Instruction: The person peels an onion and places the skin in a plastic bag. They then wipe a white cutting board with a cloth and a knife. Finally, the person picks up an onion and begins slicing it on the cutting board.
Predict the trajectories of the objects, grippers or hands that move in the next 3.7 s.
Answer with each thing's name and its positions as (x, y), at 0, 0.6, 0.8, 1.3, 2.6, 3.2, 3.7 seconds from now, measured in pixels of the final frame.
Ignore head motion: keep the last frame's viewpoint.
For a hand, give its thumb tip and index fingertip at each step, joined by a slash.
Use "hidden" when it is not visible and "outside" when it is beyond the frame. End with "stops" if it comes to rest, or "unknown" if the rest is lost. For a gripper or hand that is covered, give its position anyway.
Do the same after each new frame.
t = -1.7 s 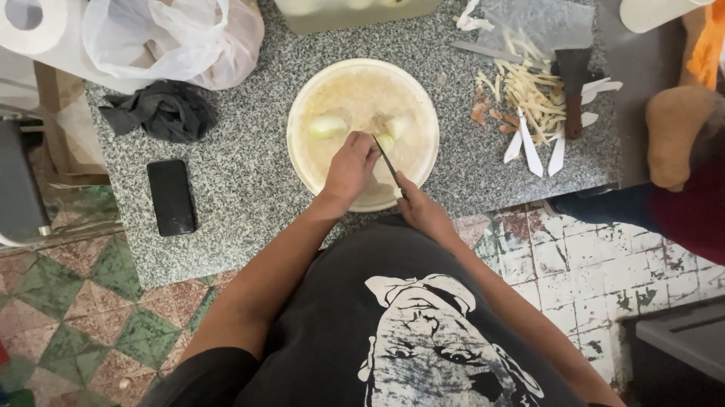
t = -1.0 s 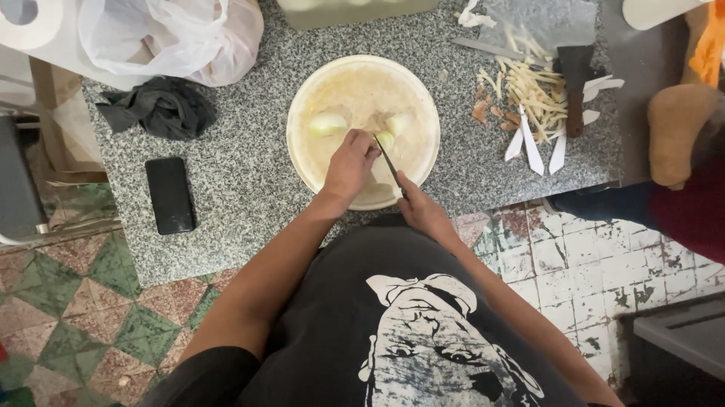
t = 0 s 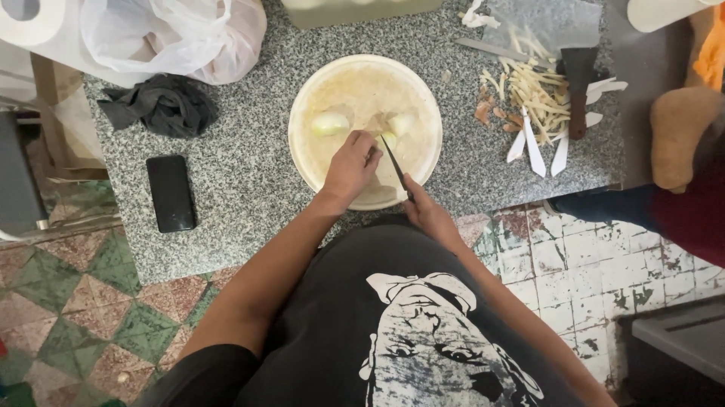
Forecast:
small kitchen knife: (398, 168) (391, 166) (387, 161) (388, 172) (394, 163) (392, 164) (433, 186)
left hand: (380, 153)/(374, 149) (379, 154)/(374, 149) (380, 154)/(372, 148) (377, 151)/(372, 146) (385, 149)/(378, 147) (384, 151)/(379, 147) (381, 140)/(384, 129)
right hand: (404, 207)/(406, 176) (398, 198)/(399, 165) (396, 196)/(397, 165) (400, 201)/(398, 175) (409, 197)/(402, 167) (403, 193)/(397, 167) (439, 222)/(438, 189)

